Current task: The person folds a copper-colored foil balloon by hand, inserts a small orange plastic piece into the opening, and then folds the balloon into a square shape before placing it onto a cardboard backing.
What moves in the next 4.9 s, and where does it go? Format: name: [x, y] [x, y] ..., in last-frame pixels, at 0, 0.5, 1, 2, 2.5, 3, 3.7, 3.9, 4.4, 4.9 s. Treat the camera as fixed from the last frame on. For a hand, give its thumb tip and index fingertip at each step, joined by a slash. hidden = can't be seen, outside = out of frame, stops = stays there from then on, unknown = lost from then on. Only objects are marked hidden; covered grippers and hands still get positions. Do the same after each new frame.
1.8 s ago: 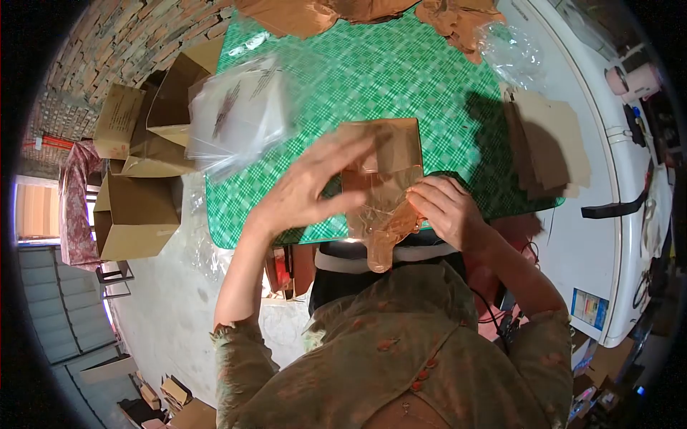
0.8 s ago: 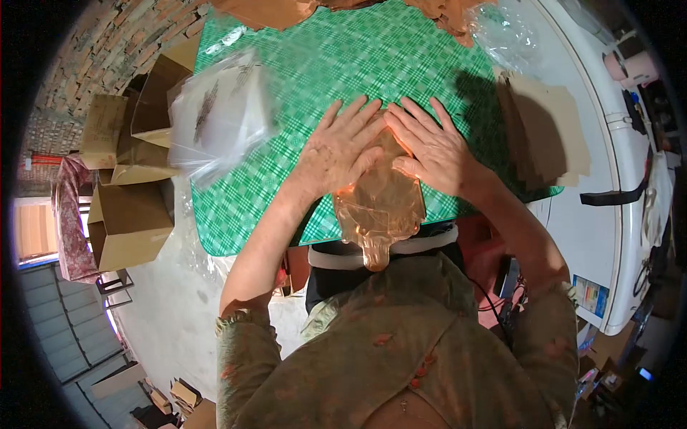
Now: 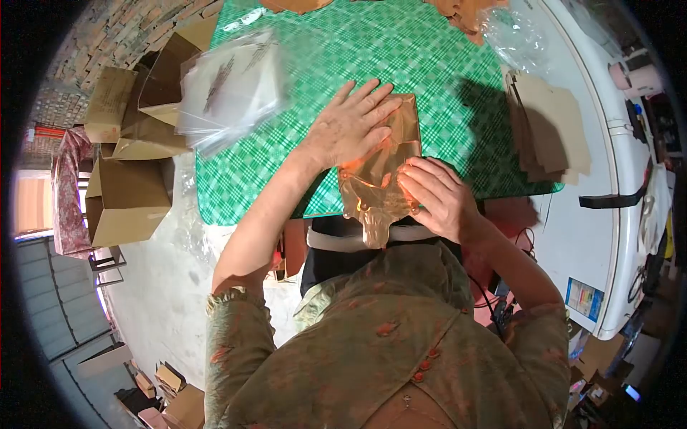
copper foil balloon: [381, 166] [382, 159] [382, 150] [379, 163] [380, 164] [378, 162] [378, 163] [378, 162] [379, 160] [374, 132]
right hand: [415, 204]/[404, 177] [414, 200]/[410, 180] [417, 173]/[409, 156] [409, 173]/[394, 145] [417, 182]/[399, 161] [425, 186]/[397, 162] [424, 182]/[402, 161] [421, 180]/[403, 160] [426, 173]/[417, 160] [420, 155]/[425, 149]

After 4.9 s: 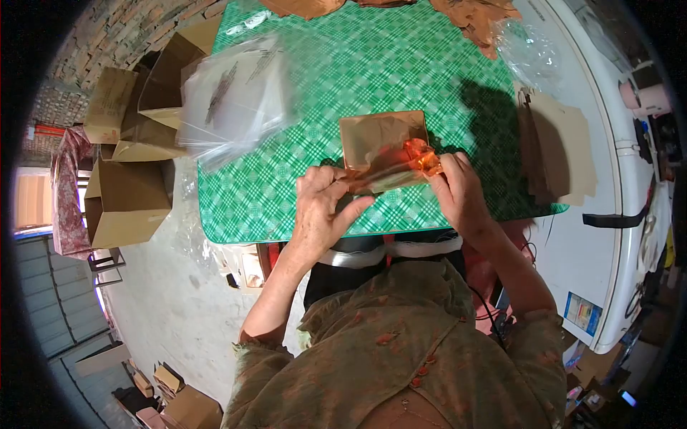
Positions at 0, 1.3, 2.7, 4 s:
copper foil balloon: [385, 153] [384, 181] [378, 149] [377, 142]
left hand: [366, 203]/[357, 186] [349, 215]/[358, 197] [354, 173]/[340, 171] [414, 213]/[406, 157]
right hand: [431, 178]/[437, 172] [433, 201]/[427, 186] [421, 164]/[426, 165] [420, 162]/[427, 163]

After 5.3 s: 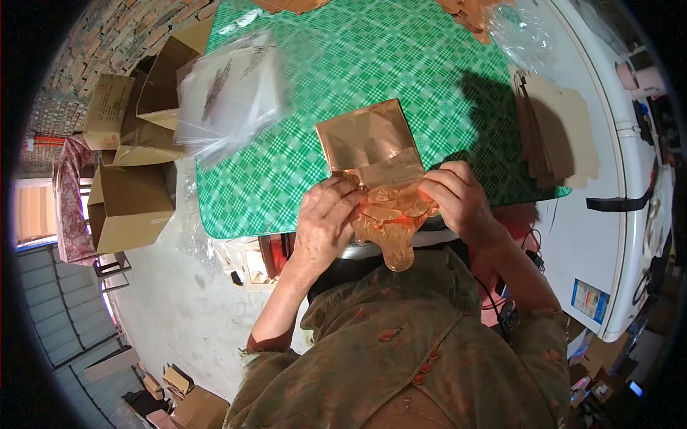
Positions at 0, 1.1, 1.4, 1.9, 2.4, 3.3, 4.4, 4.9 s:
copper foil balloon: [378, 175] [368, 148] [367, 148] [369, 142] [366, 142] [365, 140] [357, 144] [353, 145]
left hand: [353, 212]/[363, 192] [353, 184]/[339, 184] [346, 177]/[333, 184] [361, 176]/[348, 156] [408, 210]/[385, 148] [408, 208]/[380, 148] [418, 217]/[386, 157] [417, 215]/[389, 164]
right hand: [435, 198]/[422, 183] [416, 165]/[419, 157] [414, 162]/[419, 158] [415, 161]/[419, 159] [415, 160]/[420, 158] [413, 170]/[416, 151] [400, 181]/[390, 143] [386, 153]/[376, 124]

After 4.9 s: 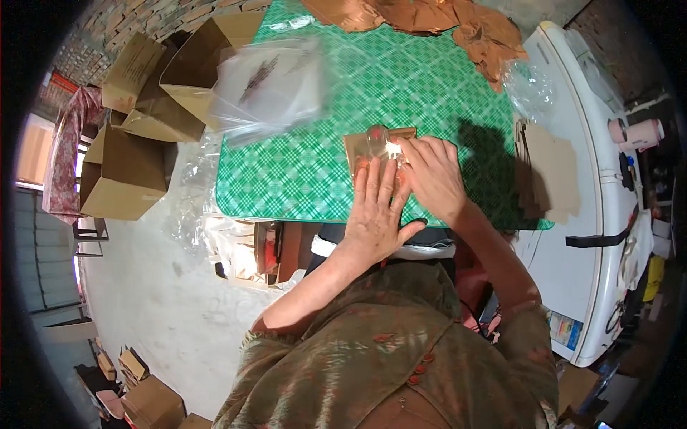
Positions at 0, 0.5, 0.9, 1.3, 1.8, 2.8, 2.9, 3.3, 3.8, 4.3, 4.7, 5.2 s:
left hand: [423, 224]/[406, 177] [423, 224]/[405, 177] [422, 224]/[405, 180] [421, 225]/[404, 183] [419, 225]/[403, 180] [420, 225]/[406, 179] [421, 223]/[407, 176] [420, 218]/[407, 174] [407, 204]/[397, 158] [399, 174]/[395, 136] [398, 175]/[393, 138] [394, 173]/[390, 131]
right hand: [406, 167]/[403, 141] [395, 149]/[402, 144] [393, 154]/[379, 134] [386, 156]/[380, 135] [391, 156]/[384, 139] [388, 148]/[383, 142] [391, 145]/[385, 138] [410, 187]/[408, 154] [406, 195]/[406, 153] [404, 192]/[404, 150] [399, 172]/[404, 133] [396, 173]/[403, 134]

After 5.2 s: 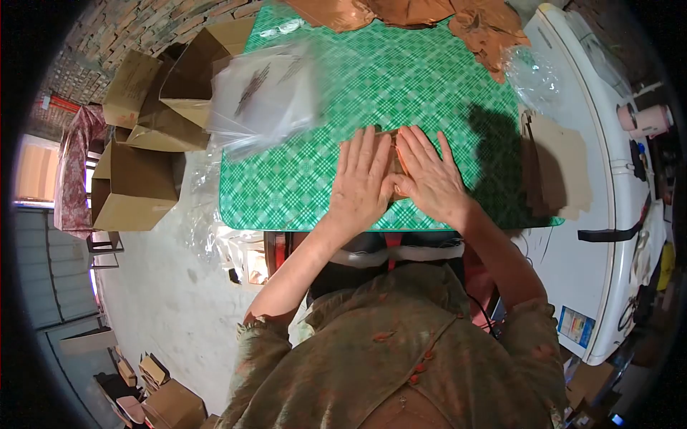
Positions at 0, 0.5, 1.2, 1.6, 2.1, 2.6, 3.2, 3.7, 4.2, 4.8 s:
copper foil balloon: [392, 162] [381, 171] stops
left hand: [393, 178]/[385, 136] [387, 163]/[372, 126] [388, 163]/[378, 149] [387, 156]/[369, 147] [363, 141]/[350, 151] [376, 138]/[364, 136] [377, 151]/[368, 148] [372, 158]/[364, 144] [377, 170]/[363, 141] [382, 164]/[375, 153]

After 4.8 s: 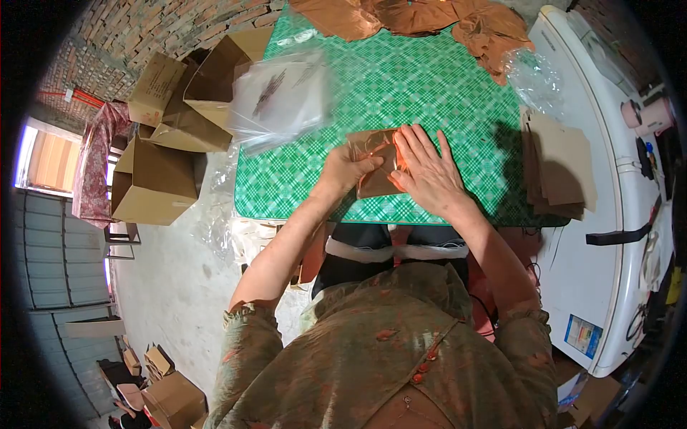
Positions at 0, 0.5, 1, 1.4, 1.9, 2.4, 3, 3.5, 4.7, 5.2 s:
copper foil balloon: [383, 163] [387, 161] [390, 160] [388, 157] [327, 166] [290, 173] [295, 192] [285, 173] [400, 91] [428, 152]
cardboard backing card: [562, 162] [562, 162] [565, 159] [558, 165] [490, 119] [412, 136] [412, 136] [412, 136] [414, 152] [425, 145]
small white ribbon coil: hidden hidden hidden hidden hidden hidden [307, 36] [362, 39] [416, 130] hidden
left hand: [383, 160]/[378, 151] [378, 160]/[376, 156] [379, 159]/[377, 155] [373, 154]/[374, 149] [308, 173]/[311, 171] [278, 183]/[281, 175] [281, 200]/[279, 183] [270, 180]/[277, 172] [381, 105]/[377, 93] [407, 160]/[416, 146]
right hand: [394, 173]/[401, 132] [408, 161]/[415, 123] [533, 171]/[552, 165] [537, 171]/[539, 173] [479, 131]/[486, 137] [358, 79]/[370, 79] [314, 30]/[311, 30] [369, 30]/[370, 34] [430, 145]/[427, 133] [472, 141]/[468, 134]

